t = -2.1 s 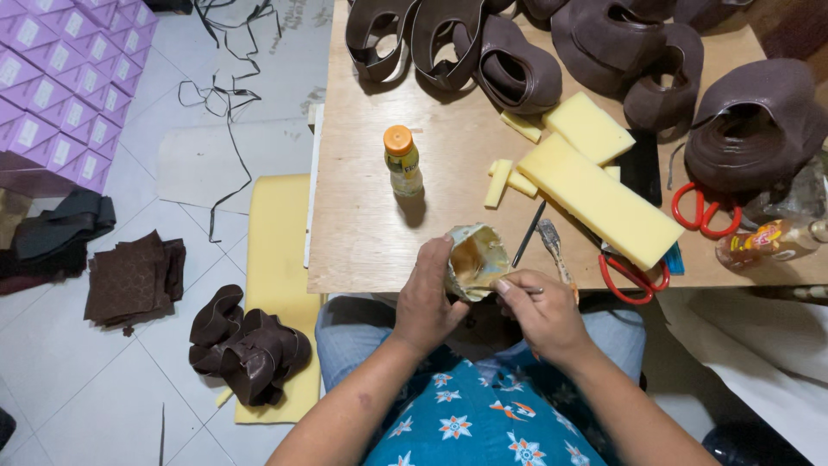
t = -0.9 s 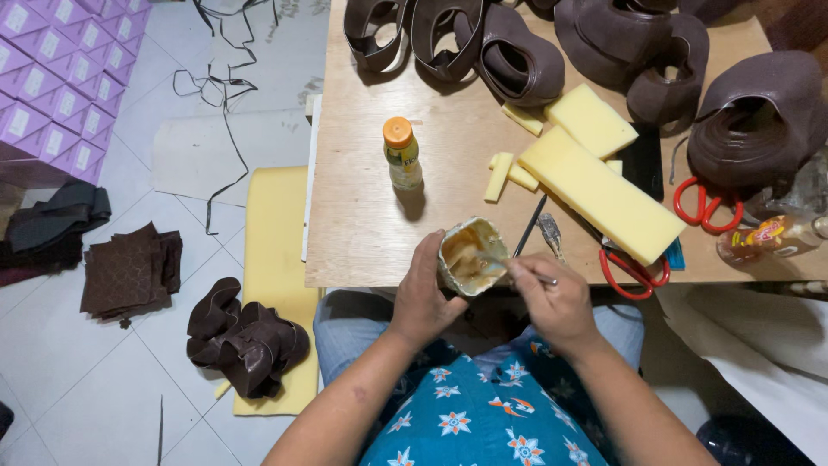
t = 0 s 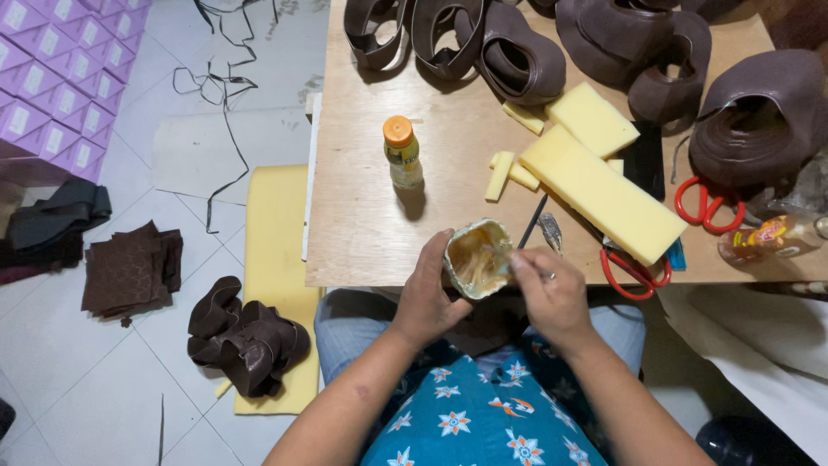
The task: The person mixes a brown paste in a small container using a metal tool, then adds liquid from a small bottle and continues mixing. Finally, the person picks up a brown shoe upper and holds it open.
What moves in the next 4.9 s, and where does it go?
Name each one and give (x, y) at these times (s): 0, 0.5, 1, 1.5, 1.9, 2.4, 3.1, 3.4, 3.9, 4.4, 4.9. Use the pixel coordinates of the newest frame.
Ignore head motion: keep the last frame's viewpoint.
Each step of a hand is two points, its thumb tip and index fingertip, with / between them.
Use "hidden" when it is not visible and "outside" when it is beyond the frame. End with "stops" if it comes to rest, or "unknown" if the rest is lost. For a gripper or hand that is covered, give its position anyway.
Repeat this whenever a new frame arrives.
small container of brown paste: (479, 259) (485, 268) (478, 253) (474, 248) (476, 243) (478, 244) (473, 240) (474, 241) (469, 239) stops
thin metal stirring rod: (510, 269) (509, 259) (516, 263) (511, 276) (507, 277) (526, 280) (526, 266) (549, 270) (562, 275) (551, 267) (560, 258)
left hand: (470, 296)/(446, 231) (471, 304)/(457, 237) (460, 289)/(450, 226) (462, 287)/(439, 222) (459, 282)/(449, 219) (461, 284)/(451, 221) (458, 281)/(441, 217) (458, 283)/(442, 219) (458, 278)/(438, 218) (459, 277)/(435, 217) (456, 277)/(430, 215)
right hand: (520, 265)/(512, 264) (515, 267)/(505, 262) (526, 262)/(509, 265) (520, 275)/(506, 274) (509, 292)/(506, 273) (536, 297)/(535, 290) (549, 267)/(536, 265) (561, 269)/(554, 272) (585, 269)/(571, 273) (577, 257)/(562, 270) (591, 258)/(575, 258)

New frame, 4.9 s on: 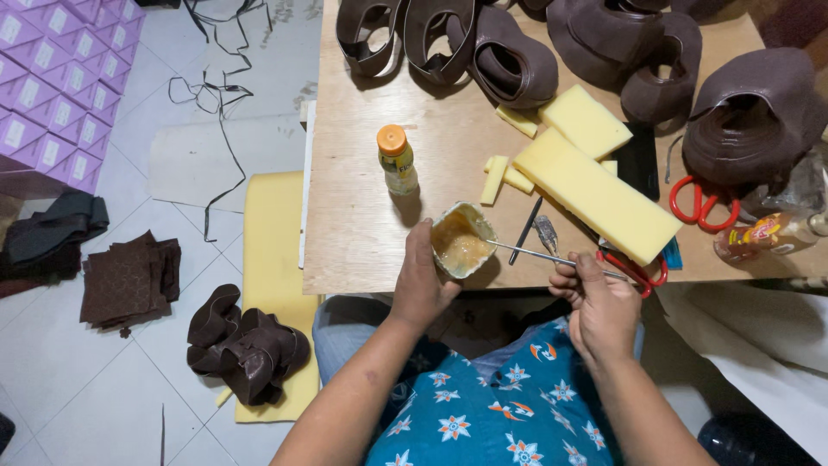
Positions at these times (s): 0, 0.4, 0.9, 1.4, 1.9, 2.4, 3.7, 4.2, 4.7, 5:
small container of brown paste: (462, 241) (462, 241) (467, 236) (480, 231) (482, 227) (473, 224) stops
thin metal stirring rod: (556, 260) (556, 268) (707, 283) (705, 269) (695, 277) (701, 272) stops
brown leather shoe upper: (514, 60) (514, 60) (514, 60) (514, 60) (514, 60) (514, 60) (577, 97) (404, 269) (383, 284) (392, 253)
left hand: (454, 281)/(426, 220) (450, 277)/(418, 219) (441, 274)/(396, 211) (468, 265)/(414, 210) (468, 262)/(412, 201) (426, 265)/(402, 224) (417, 232)/(421, 242) (439, 245)/(466, 243) (411, 263)/(414, 255) (263, 266)/(256, 257)
right hand: (588, 259)/(572, 259) (582, 281)/(574, 271) (724, 306)/(723, 291) (716, 266)/(715, 267) (745, 276)/(738, 284) (583, 177)/(595, 165) (609, 114)/(655, 83) (496, 316)/(494, 281) (476, 289)/(473, 280) (475, 281)/(474, 275)

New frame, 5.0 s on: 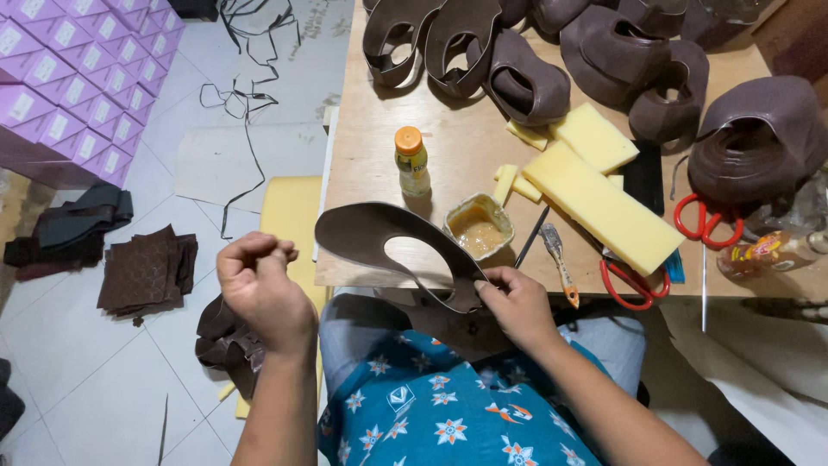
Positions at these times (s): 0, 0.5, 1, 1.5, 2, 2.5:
brown leather shoe upper: (401, 252) (390, 271) (392, 273) (404, 273) stops
left hand: (280, 253)/(274, 244) (465, 289)/(452, 255) (468, 266)/(449, 267) (436, 271)/(434, 252) (439, 264)/(433, 247) (443, 253)/(443, 235)
right hand: (480, 286)/(480, 281) (465, 274)/(466, 271) (475, 259)/(465, 265) (481, 240)/(484, 246) (536, 280)/(558, 263) (551, 304)/(580, 270)

